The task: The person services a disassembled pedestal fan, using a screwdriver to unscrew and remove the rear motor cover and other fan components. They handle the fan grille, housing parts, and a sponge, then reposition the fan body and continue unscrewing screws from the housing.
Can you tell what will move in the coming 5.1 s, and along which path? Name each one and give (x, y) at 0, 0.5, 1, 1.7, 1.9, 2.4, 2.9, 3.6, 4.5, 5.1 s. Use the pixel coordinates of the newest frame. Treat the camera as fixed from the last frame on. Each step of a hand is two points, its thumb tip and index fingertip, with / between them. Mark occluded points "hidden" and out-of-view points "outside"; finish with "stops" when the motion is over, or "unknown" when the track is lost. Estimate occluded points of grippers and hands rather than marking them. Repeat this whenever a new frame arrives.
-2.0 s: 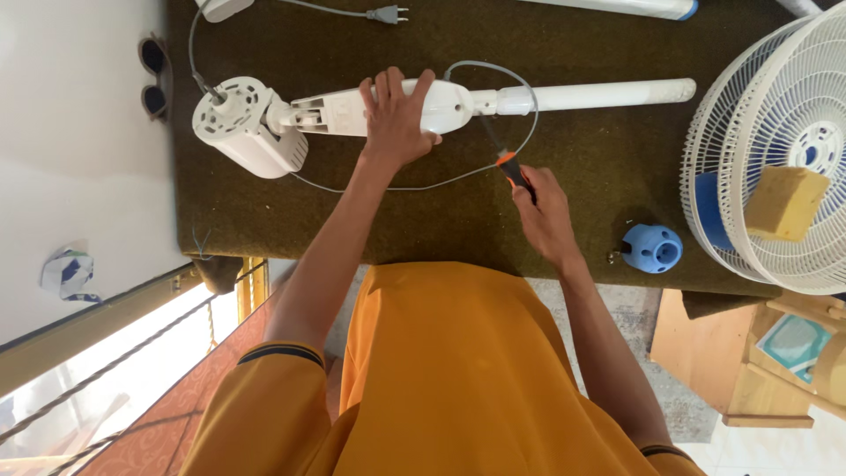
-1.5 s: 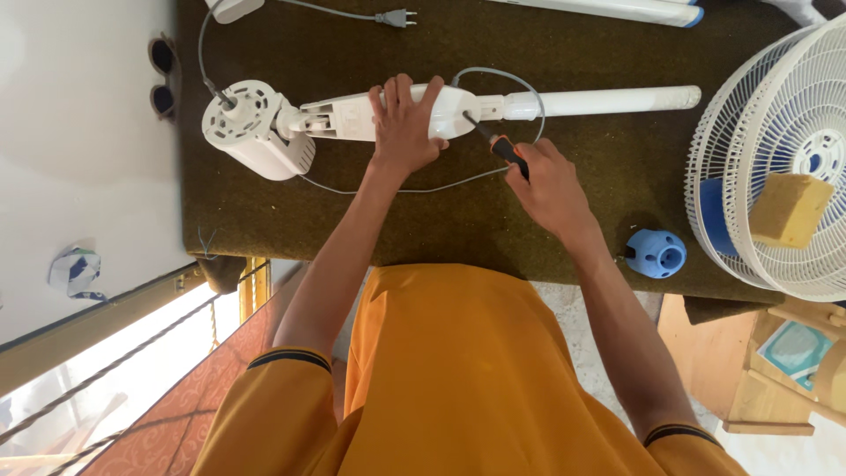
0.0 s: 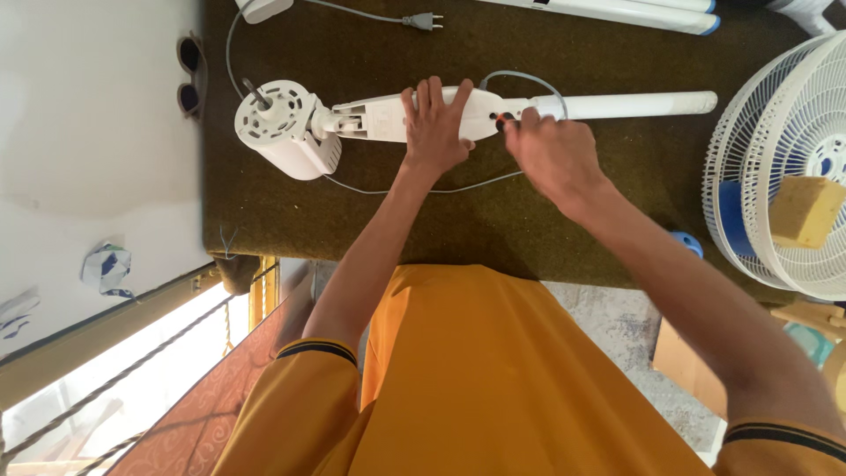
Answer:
left hand: (468, 144)/(467, 79) (467, 145)/(469, 81) (468, 142)/(468, 79) (450, 129)/(465, 77) (446, 123)/(463, 77) (451, 124)/(466, 74) (448, 119)/(463, 77) (450, 130)/(464, 76) (451, 122)/(466, 71) (451, 122)/(467, 67)
right hand: (508, 124)/(529, 127) (535, 152)/(516, 131) (516, 120)/(535, 124) (512, 139)/(543, 136) (510, 124)/(538, 126) (519, 159)/(516, 123) (536, 140)/(527, 117) (527, 148)/(512, 117) (508, 135)/(514, 112) (505, 118)/(525, 107)

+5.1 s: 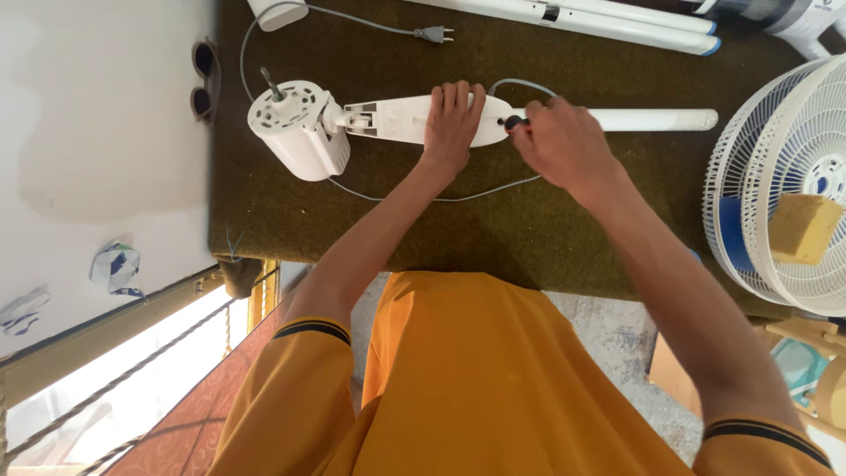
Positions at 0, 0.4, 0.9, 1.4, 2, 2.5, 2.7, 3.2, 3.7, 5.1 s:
orange and black screwdriver: (514, 124) (536, 112) (530, 95) (525, 80) (569, 117) (523, 206) (511, 210) (536, 237) (594, 264) (622, 259)
left hand: (457, 133)/(474, 80) (462, 137)/(483, 75) (460, 150)/(481, 85) (462, 159)/(479, 83) (484, 153)/(475, 78) (509, 158)/(517, 164) (505, 167)/(509, 177) (543, 209)/(543, 208) (594, 244)/(595, 241) (611, 195)/(611, 190)
right hand: (512, 130)/(531, 120) (524, 117)/(536, 112) (496, 106)/(518, 81) (493, 83)/(506, 72) (557, 102)/(557, 97) (507, 217)/(519, 191) (508, 253)/(517, 200) (536, 242)/(547, 225) (603, 258)/(588, 253) (626, 251)/(609, 247)

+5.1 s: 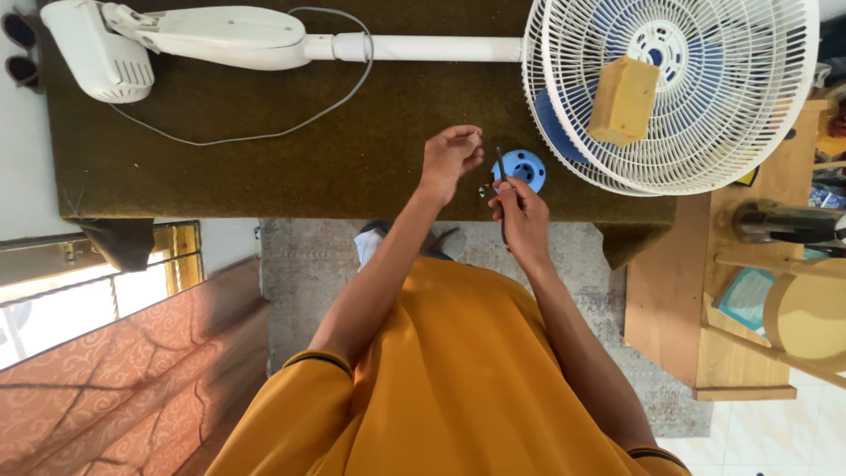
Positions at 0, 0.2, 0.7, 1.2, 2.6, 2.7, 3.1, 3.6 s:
orange and black screwdriver: (504, 189) (506, 183) (506, 183) (506, 180) (431, 156) (413, 141) (380, 96) (372, 66)
small silver screw: hidden (492, 134) (494, 136) (494, 136) (407, 98) (383, 84) (332, 52) hidden
left hand: (483, 125)/(486, 121) (481, 127)/(490, 123) (485, 133)/(495, 133) (486, 136)/(496, 135) (419, 119)/(423, 122) (395, 106)/(403, 112) (347, 65)/(361, 67) (340, 56)/(348, 53)
right hand: (502, 179)/(491, 179) (506, 180)/(495, 179) (504, 180)/(496, 177) (505, 180)/(496, 179) (428, 181)/(435, 154) (418, 181)/(428, 151) (414, 110)/(402, 102) (365, 53)/(360, 44)

